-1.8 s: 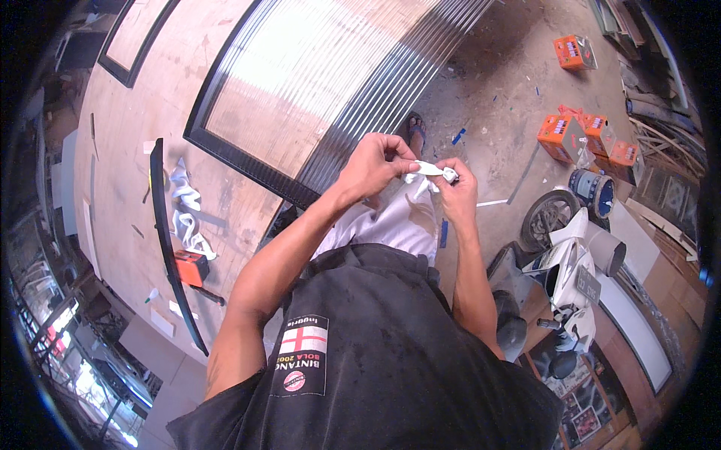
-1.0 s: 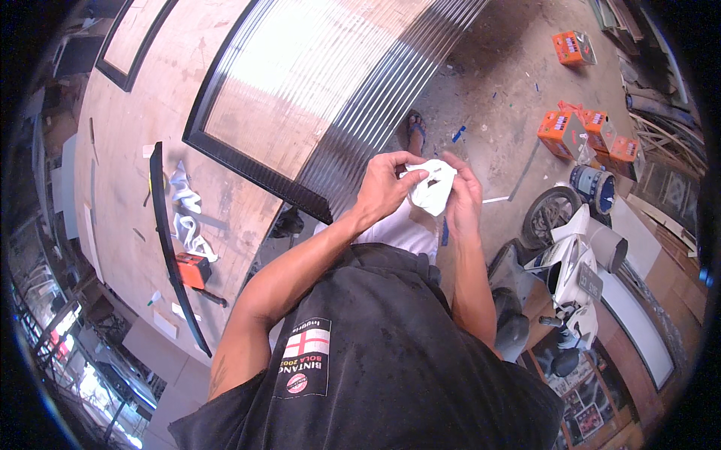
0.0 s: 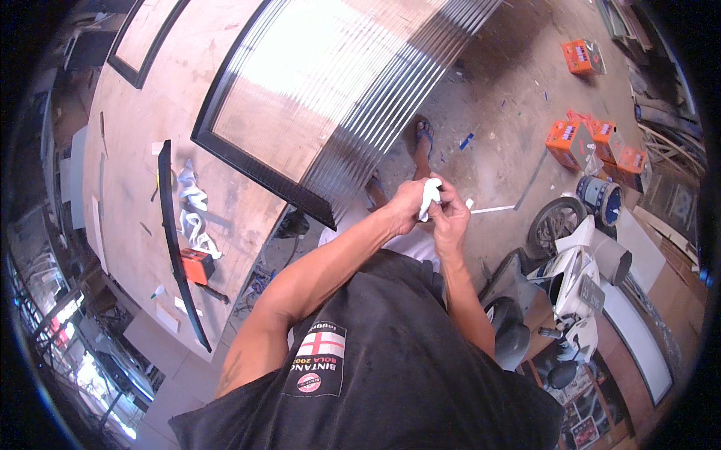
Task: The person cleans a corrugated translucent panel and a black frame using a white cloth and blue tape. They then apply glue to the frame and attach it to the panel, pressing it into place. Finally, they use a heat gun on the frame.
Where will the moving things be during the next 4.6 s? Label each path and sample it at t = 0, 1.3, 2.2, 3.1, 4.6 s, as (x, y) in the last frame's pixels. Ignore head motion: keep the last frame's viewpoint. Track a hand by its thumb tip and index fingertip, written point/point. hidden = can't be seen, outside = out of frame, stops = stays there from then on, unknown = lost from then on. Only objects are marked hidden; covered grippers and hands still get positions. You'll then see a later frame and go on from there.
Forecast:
white cloth: (429, 198) (406, 127) (410, 110) (409, 113) (397, 138)
left hand: (439, 184)/(444, 189) (362, 131)/(344, 73) (362, 126)/(344, 68) stops
right hand: (429, 198)/(432, 189) (416, 133)/(409, 121) (410, 121)/(410, 111) (411, 119)/(411, 109) (403, 139)/(400, 127)

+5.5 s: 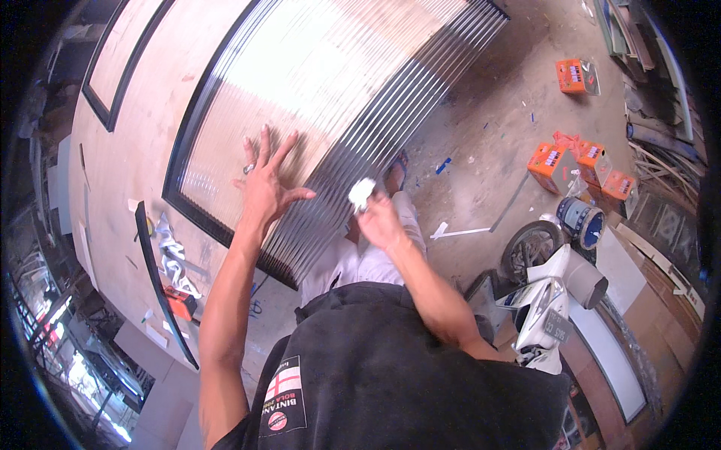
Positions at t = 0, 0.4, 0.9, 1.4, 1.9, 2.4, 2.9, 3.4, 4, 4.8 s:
white cloth: (362, 193) (477, 52) (580, 147) (242, 283) (206, 298) stops
long black frame strip: (157, 289) (157, 289) (157, 289) (157, 289) (173, 296) (179, 365) (215, 283) outside outside (659, 130)
left hand: (317, 201)/(296, 136) (313, 205)/(293, 142) (317, 196)/(295, 135) (253, 321)/(244, 318) (196, 331)/(197, 323) (194, 394)/(185, 383) outside/(363, 442) (640, 367)/(675, 306) unknown
right hand: (370, 189)/(372, 176) (480, 58)/(479, 50) (577, 147)/(575, 136) (253, 261)/(253, 251) (172, 239)/(145, 239) (186, 310)/(159, 310) (482, 256)/(489, 239) (628, 264)/(650, 241) unknown

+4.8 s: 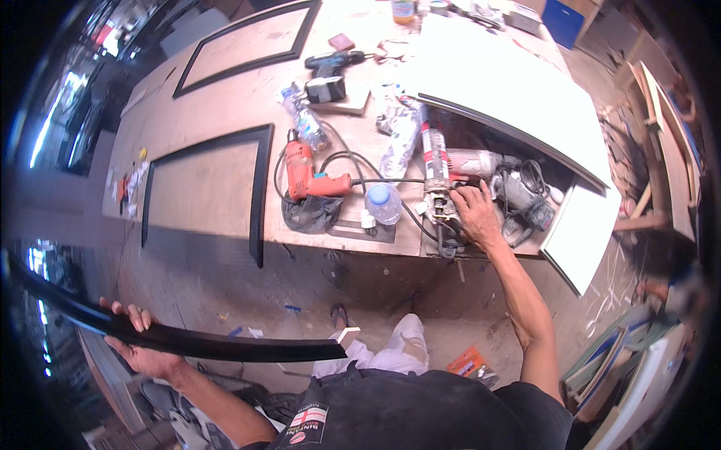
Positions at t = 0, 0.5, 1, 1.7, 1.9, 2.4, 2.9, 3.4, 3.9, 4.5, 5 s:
long black frame strip: (152, 335) (167, 344) (170, 324) (170, 339) (176, 363) (195, 370) (190, 366) (190, 362) (165, 341) (138, 305) (155, 296)
caulking gun with red and white cartridge: (436, 174) (435, 178) (433, 247) (426, 302) (417, 209) (406, 129) (409, 99) (419, 93) (439, 90) (164, 315) (140, 261)
left hand: (108, 339)/(102, 301) (130, 347)/(127, 312) (131, 339)/(131, 307) (133, 359)/(132, 329) (142, 374)/(138, 346) (157, 381)/(154, 353) (152, 377)/(149, 351) (151, 372)/(149, 346) (133, 365)/(133, 338) (121, 362)/(137, 356) (143, 368)/(163, 360)
right hand: (459, 213)/(452, 193) (474, 213)/(468, 197) (479, 285)/(479, 267) (481, 336)/(496, 301) (479, 244)/(478, 225) (466, 152)/(466, 144) (469, 93)/(467, 96) (498, 80)/(485, 86) (604, 210)/(564, 162) (291, 360)/(277, 326) (276, 307)/(258, 299)

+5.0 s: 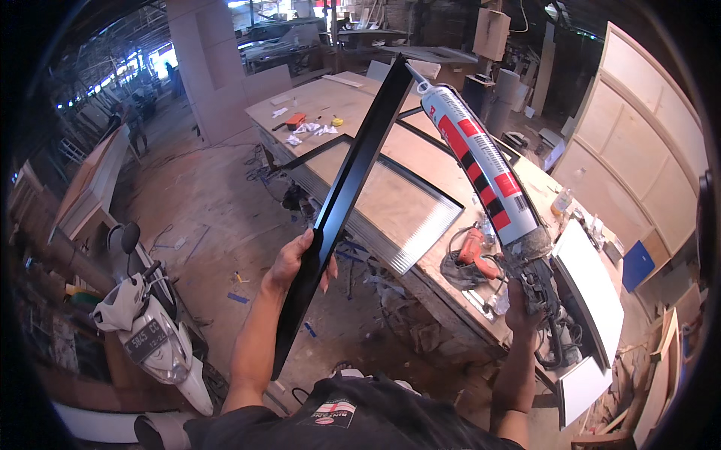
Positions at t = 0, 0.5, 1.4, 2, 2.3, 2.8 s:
long black frame strip: (337, 208) (344, 212) (352, 210) (347, 199) (350, 189) (360, 162)
caulking gun with red and white cartridge: (501, 202) (507, 199) (505, 206) (481, 212) (469, 223) (465, 234)
left hand: (308, 227)/(332, 246) (315, 230)/(338, 248) (316, 236)/(336, 263) (317, 226)/(338, 250) (324, 207)/(347, 232) (341, 162)/(364, 185)
right hand: (511, 282)/(515, 270) (509, 275)/(521, 257) (526, 276)/(530, 263) (508, 278)/(515, 270) (497, 287)/(507, 276) (489, 301)/(498, 282)

